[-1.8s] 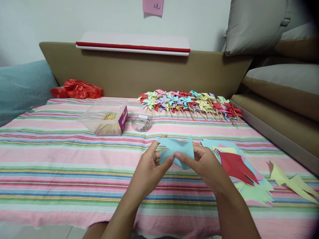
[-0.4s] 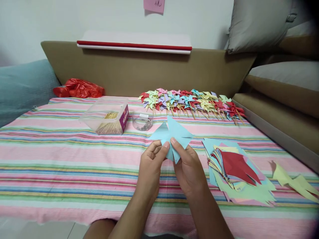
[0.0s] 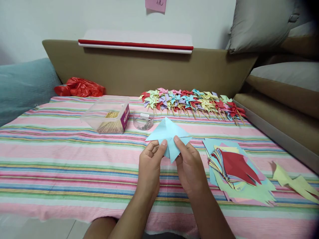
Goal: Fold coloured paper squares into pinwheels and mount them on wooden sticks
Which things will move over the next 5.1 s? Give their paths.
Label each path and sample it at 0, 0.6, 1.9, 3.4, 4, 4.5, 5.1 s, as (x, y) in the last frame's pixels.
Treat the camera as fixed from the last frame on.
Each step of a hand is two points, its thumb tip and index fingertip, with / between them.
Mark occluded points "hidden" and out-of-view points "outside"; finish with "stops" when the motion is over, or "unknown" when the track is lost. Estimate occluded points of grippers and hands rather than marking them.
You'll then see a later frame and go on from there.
light blue paper pinwheel: (168, 137) (169, 137) (167, 137) (179, 147) (180, 147) (185, 139) (172, 139)
left hand: (167, 141)/(168, 144) (168, 140)/(168, 145) (167, 141)/(167, 144) (176, 149)/(172, 157) (175, 147)/(174, 152) (169, 141)/(174, 139) (170, 141)/(169, 147)
right hand: (174, 137)/(171, 139) (174, 138)/(172, 143) (173, 144)/(172, 147) (180, 148)/(177, 150) (178, 150)/(176, 152) (185, 139)/(184, 143) (171, 141)/(170, 140)

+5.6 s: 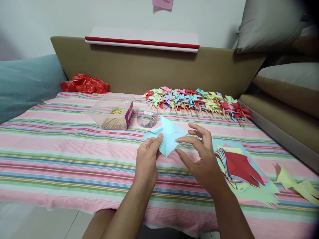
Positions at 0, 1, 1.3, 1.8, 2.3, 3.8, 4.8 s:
light blue paper pinwheel: (166, 135) (173, 135) (173, 135) (175, 136) (184, 146) (176, 137) (168, 135)
left hand: (165, 134)/(162, 141) (173, 138)/(170, 143) (173, 138)/(170, 143) (174, 138)/(169, 147) (182, 149)/(168, 158) (176, 138)/(174, 146) (169, 135)/(169, 143)
right hand: (180, 149)/(177, 143) (177, 141)/(177, 143) (177, 141)/(177, 143) (180, 141)/(195, 126) (183, 149)/(179, 149) (176, 139)/(176, 144) (182, 146)/(179, 145)

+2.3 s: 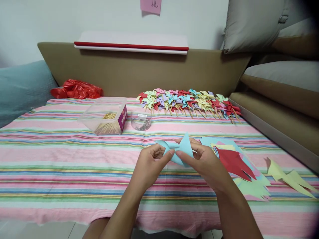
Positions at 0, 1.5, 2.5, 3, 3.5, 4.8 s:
light blue paper pinwheel: (176, 148) (168, 139) (161, 138) (167, 138) (169, 139) (158, 137)
left hand: (175, 151)/(162, 160) (168, 141)/(167, 148) (161, 138)/(162, 146) (169, 141)/(167, 149) (170, 142)/(168, 148) (158, 137)/(155, 146)
right hand: (176, 151)/(173, 151) (168, 142)/(170, 146) (174, 147)/(172, 147) (174, 145)/(172, 144) (174, 145)/(173, 145) (162, 144)/(166, 134)

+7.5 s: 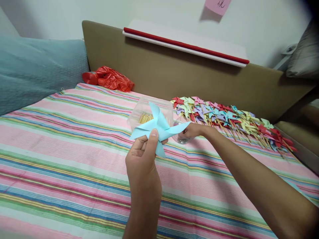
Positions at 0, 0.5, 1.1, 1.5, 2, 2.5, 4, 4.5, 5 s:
light blue paper pinwheel: (158, 129) (161, 130) (166, 131) (207, 146) (220, 150) (241, 167) (263, 178) (265, 179) (267, 180)
small metal pin: hidden hidden hidden (235, 182) (245, 183) (260, 185) hidden hidden hidden
left hand: (161, 131)/(159, 133) (163, 131)/(162, 134) (166, 132)/(167, 134) (208, 146)/(201, 149) (225, 152)/(216, 156) (243, 170)/(233, 178) (265, 185)/(253, 193) (266, 186)/(255, 194) (271, 189)/(255, 200)

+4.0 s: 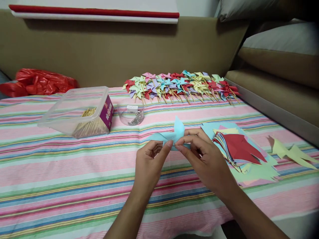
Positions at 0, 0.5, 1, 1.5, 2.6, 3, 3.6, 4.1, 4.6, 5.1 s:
light blue paper pinwheel: (174, 137) (175, 137) (176, 138) (177, 138) (178, 141) (177, 142) (176, 146) (176, 155) (174, 154) (167, 144)
left hand: (173, 143)/(168, 153) (174, 143)/(170, 153) (177, 144)/(167, 159) (177, 145)/(166, 158) (173, 147)/(176, 144) (170, 149)/(174, 144) (169, 150)/(174, 146) (164, 155)/(175, 150) (161, 154)/(174, 149) (160, 148)/(164, 145)
right hand: (179, 144)/(176, 148) (179, 144)/(176, 147) (181, 144)/(178, 147) (181, 144)/(186, 132) (179, 143)/(183, 150) (177, 143)/(185, 152) (178, 144)/(178, 147) (185, 149)/(179, 150) (182, 148)/(177, 148) (169, 145)/(177, 151)

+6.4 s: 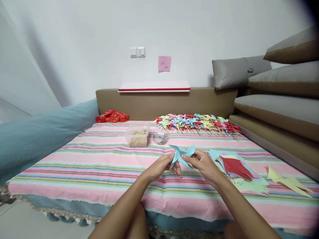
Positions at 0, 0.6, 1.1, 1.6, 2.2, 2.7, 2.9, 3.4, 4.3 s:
light blue paper pinwheel: (179, 155) (171, 140) (193, 140) (192, 138) (200, 134) (194, 136) (193, 136) (185, 141) (183, 141)
thin wooden stick: hidden hidden hidden hidden (169, 137) (174, 147) (173, 147) (176, 144) (179, 140)
left hand: (174, 151)/(179, 167) (165, 140)/(168, 152) (145, 121)/(146, 127) (143, 130)/(141, 129) (172, 139)/(173, 146) (175, 145)/(177, 153) (175, 146)/(179, 152) (177, 148)/(178, 141) (177, 146)/(183, 149)
right hand: (182, 155)/(186, 159) (173, 141)/(174, 144) (193, 139)/(191, 140) (193, 136)/(192, 138) (199, 135)/(205, 144) (193, 137)/(200, 145) (192, 137)/(198, 144) (186, 141)/(187, 140) (184, 140)/(182, 139)

